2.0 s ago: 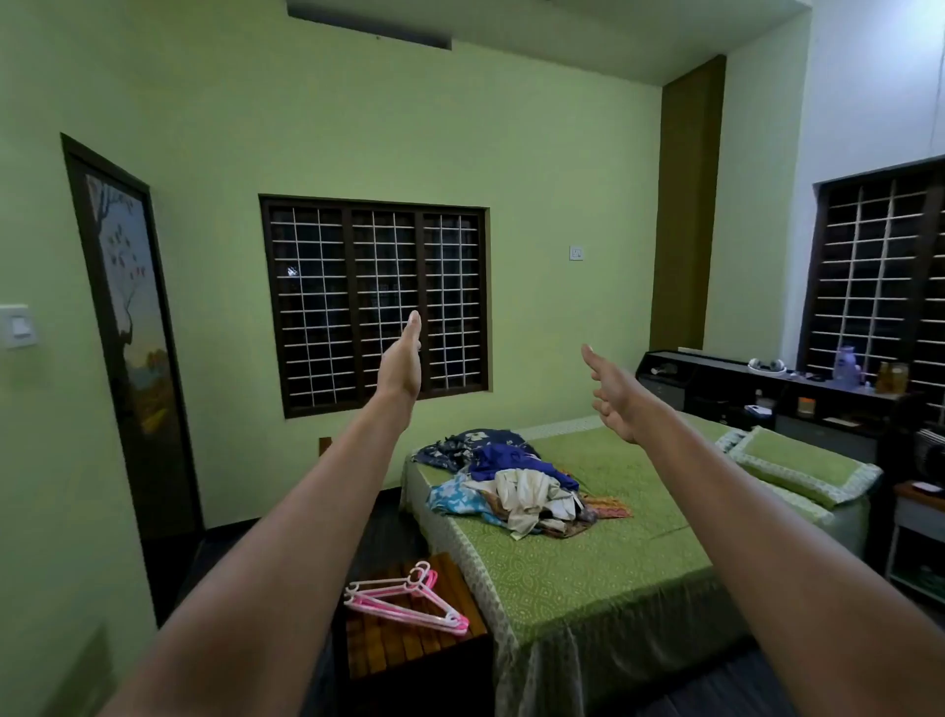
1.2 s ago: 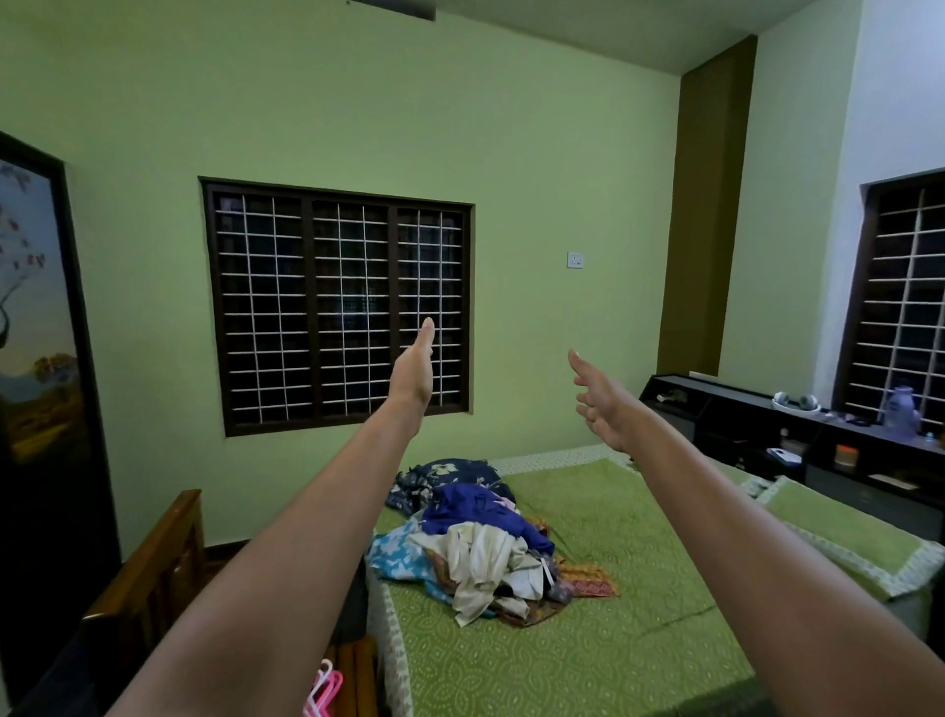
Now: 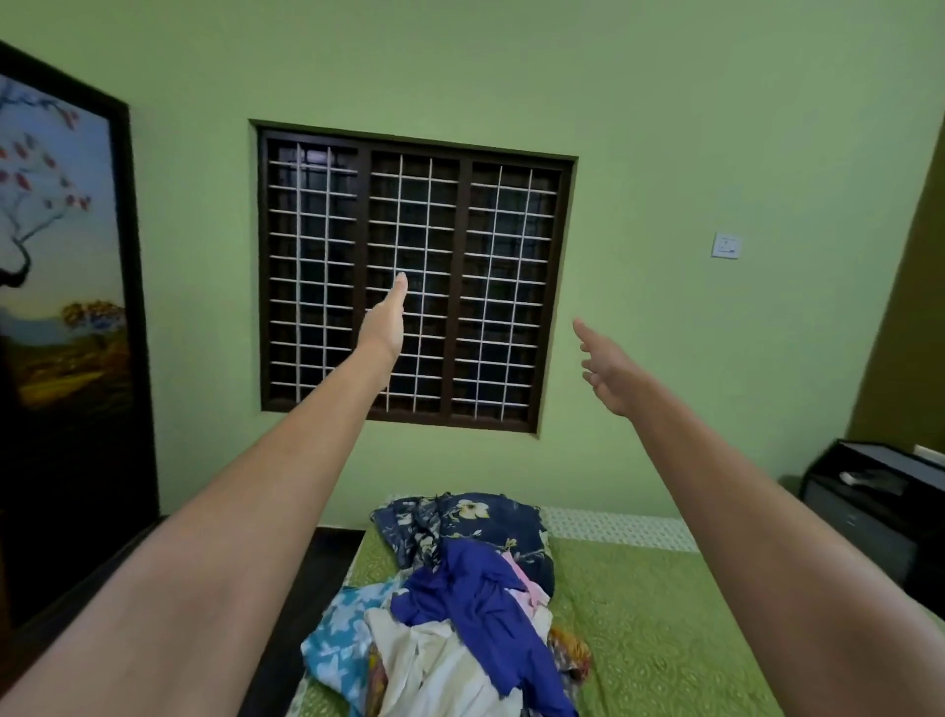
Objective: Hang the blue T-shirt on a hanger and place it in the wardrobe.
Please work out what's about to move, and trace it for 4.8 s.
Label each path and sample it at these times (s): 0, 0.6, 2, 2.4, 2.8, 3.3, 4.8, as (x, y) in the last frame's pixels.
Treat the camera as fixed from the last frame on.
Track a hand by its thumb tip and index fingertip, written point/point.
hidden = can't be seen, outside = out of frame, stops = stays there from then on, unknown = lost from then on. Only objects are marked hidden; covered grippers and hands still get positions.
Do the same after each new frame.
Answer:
blue Cambridge T-shirt: (480, 609) (480, 609) (477, 655) outside (446, 663) (483, 608) (461, 645)
left hand: (404, 273)/(399, 294) (446, 410)/(434, 429) (482, 622)/(492, 622) (478, 640)/(491, 641) (442, 549)/(433, 583) (493, 528)/(484, 530) (516, 472)/(506, 488)
right hand: (573, 317)/(578, 338) (558, 451)/(560, 469) (501, 580)/(503, 595) (456, 623)/(465, 642) (488, 581)/(472, 569) (510, 541)/(498, 541) (518, 503)/(513, 489)

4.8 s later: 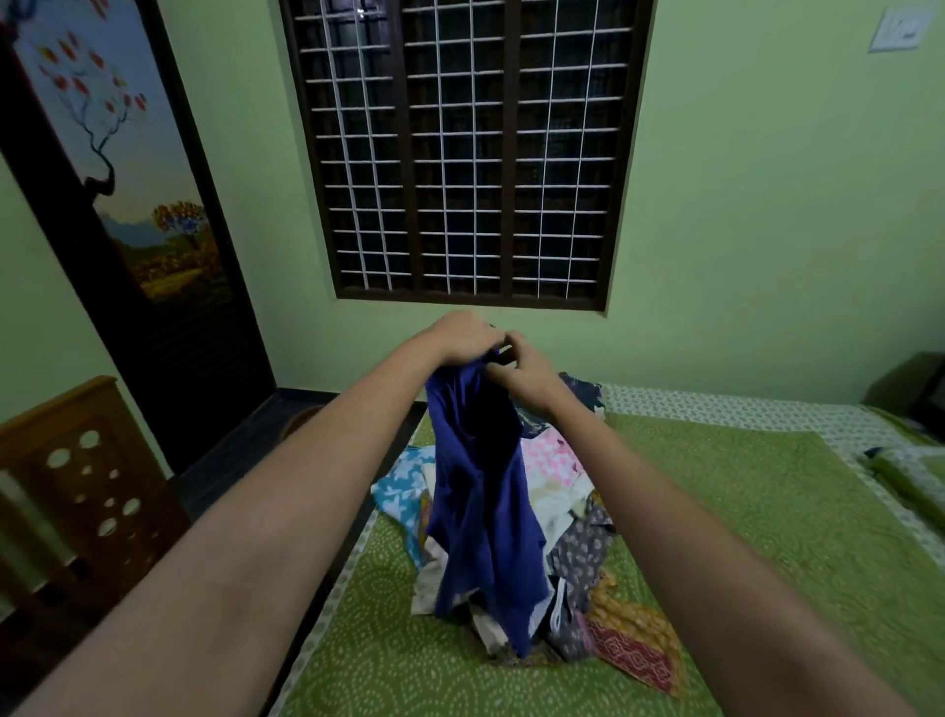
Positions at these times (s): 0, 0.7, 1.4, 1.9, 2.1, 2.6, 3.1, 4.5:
blue Cambridge T-shirt: (483, 495) (492, 593) (526, 652) (526, 652) (526, 652) (526, 652) (526, 652) (531, 704)
white plastic hanger: (191, 628) (191, 628) (191, 628) (191, 628) (191, 628) (191, 628) (191, 631) (606, 565)
left hand: (487, 336)/(480, 353) (302, 516)/(344, 546) (487, 430)/(487, 418) (394, 483)/(373, 480) (276, 556)/(276, 551) (147, 645)/(147, 654) (171, 676)/(168, 685) (540, 543)/(532, 532)
right hand: (488, 367)/(489, 354) (599, 532)/(601, 513) (561, 433)/(578, 439) (490, 454)/(504, 463) (390, 491)/(391, 498) (218, 614)/(212, 621) (209, 632)/(221, 631) (629, 559)/(617, 573)

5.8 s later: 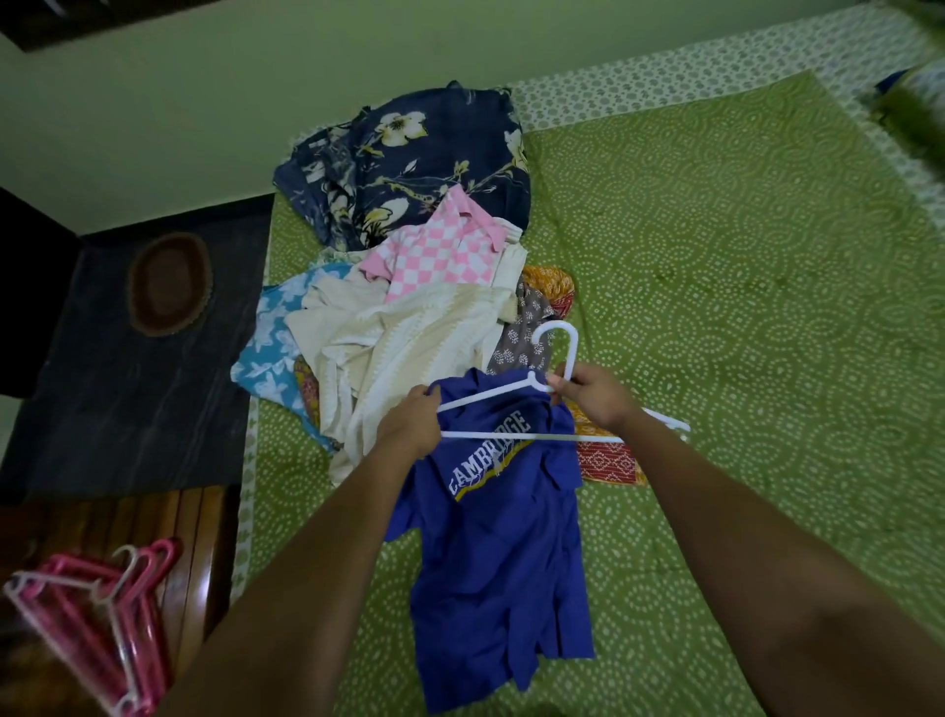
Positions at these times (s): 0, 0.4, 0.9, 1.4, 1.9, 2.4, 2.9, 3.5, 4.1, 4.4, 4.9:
blue Cambridge T-shirt: (495, 532) (491, 542) (494, 531) (489, 508) (629, 600) outside hidden hidden hidden hidden hidden
white plastic hanger: (539, 407) (515, 410) (582, 373) (699, 571) outside hidden hidden hidden hidden hidden hidden
left hand: (424, 421)/(432, 381) (454, 413)/(447, 390) (488, 391)/(480, 386) (463, 453)/(467, 423) outside/(581, 674) unknown
right hand: (549, 375)/(551, 400) (511, 381)/(516, 404) (534, 413)/(559, 393) (540, 659)/(571, 593) unknown

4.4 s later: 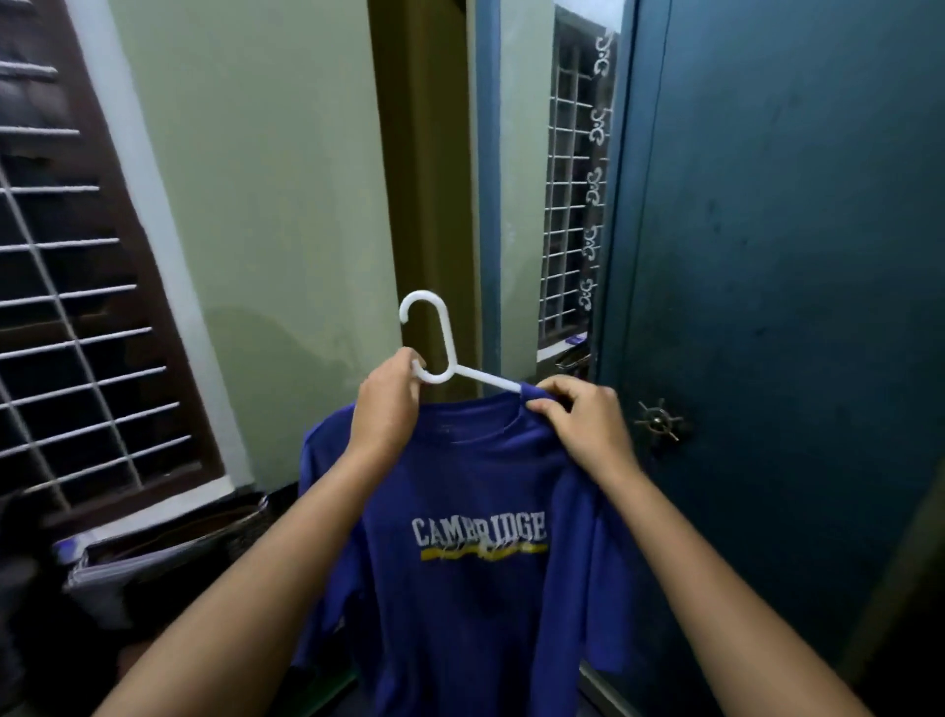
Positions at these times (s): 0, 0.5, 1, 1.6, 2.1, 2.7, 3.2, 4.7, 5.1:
blue Cambridge T-shirt: (472, 554) (500, 493) (503, 457) (454, 454) (452, 478) (529, 526) (603, 490) (470, 418) (436, 411)
white plastic hanger: (443, 370) (499, 380) (495, 380) (475, 363) (519, 352) (618, 364) (704, 335) (491, 278) (466, 266)
teal wardrobe door with handle: (775, 325) (770, 334) (763, 339) (738, 367) (745, 362) outside (904, 267) stops
mirrored wardrobe door: (546, 251) (546, 251) (546, 251) (546, 251) (546, 251) (546, 251) (546, 251) (401, 277) (394, 240)
left hand: (412, 370)/(418, 372) (477, 386)/(486, 384) (474, 382)/(484, 383) (450, 364)/(463, 364) (491, 340)/(502, 332) (586, 352)/(600, 335) (677, 329)/(688, 306) (359, 294)/(319, 264) (367, 265)/(341, 233)
right hand: (529, 404)/(531, 399) (638, 413)/(672, 420) (647, 399)/(665, 428) (628, 415)/(681, 435) (630, 352)/(698, 336) outside (727, 368)/(754, 396) (512, 290)/(532, 308) (486, 274)/(503, 293)

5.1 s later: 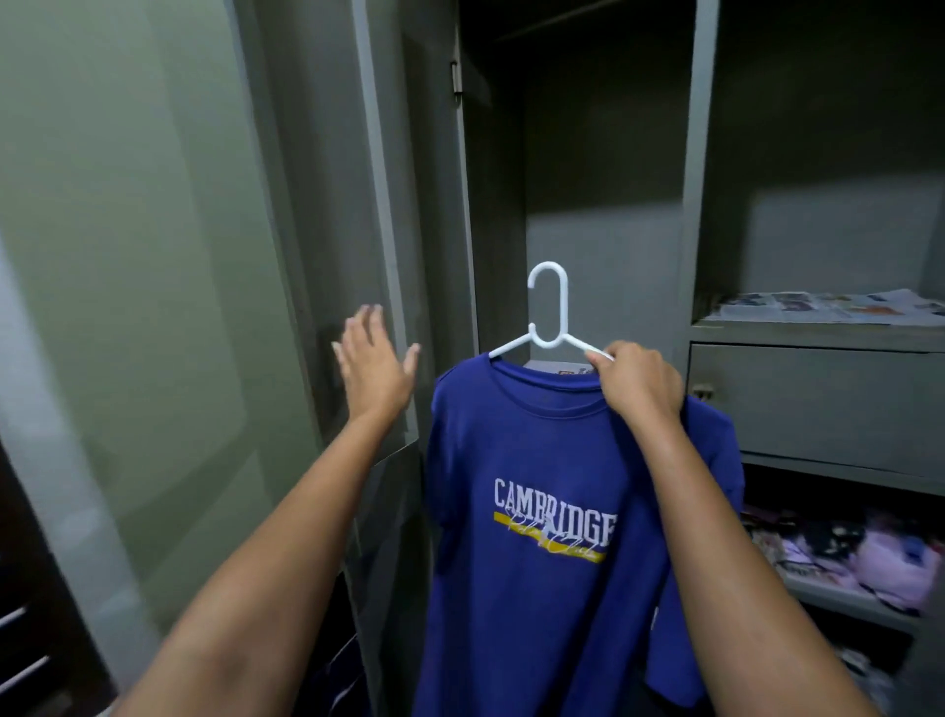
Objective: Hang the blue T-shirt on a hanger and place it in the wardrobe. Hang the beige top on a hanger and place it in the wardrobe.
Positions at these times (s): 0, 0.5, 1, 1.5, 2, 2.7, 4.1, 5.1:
blue Cambridge T-shirt: (561, 532) (648, 491) (720, 434) (932, 277) outside outside outside (913, 148)
white plastic hanger: (555, 337) (653, 308) (733, 276) outside outside outside outside outside
left hand: (404, 349)/(359, 311) (613, 310)/(590, 322) (684, 276)/(663, 290) (733, 139)/(708, 105) (766, 109)/(738, 49) (746, 129)/(714, 79) (741, 215)/(714, 172) (729, 297)/(728, 289)
right hand: (595, 345)/(608, 364) (753, 338)/(770, 372) (839, 301)/(851, 308) outside outside outside (846, 307)/(863, 305) (832, 307)/(859, 319)

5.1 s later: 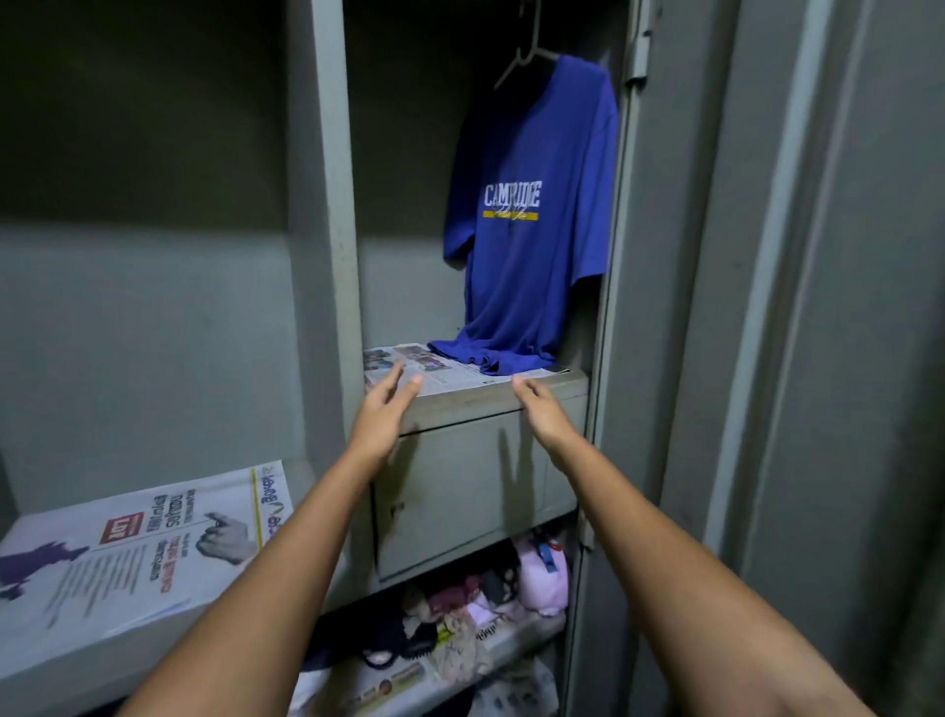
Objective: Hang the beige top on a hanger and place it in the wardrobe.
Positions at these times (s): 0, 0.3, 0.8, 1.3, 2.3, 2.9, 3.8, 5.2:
left hand: (423, 381)/(406, 365) (450, 455)/(436, 442) outside outside outside outside unknown
right hand: (511, 378)/(519, 383) (583, 481)/(590, 481) outside unknown

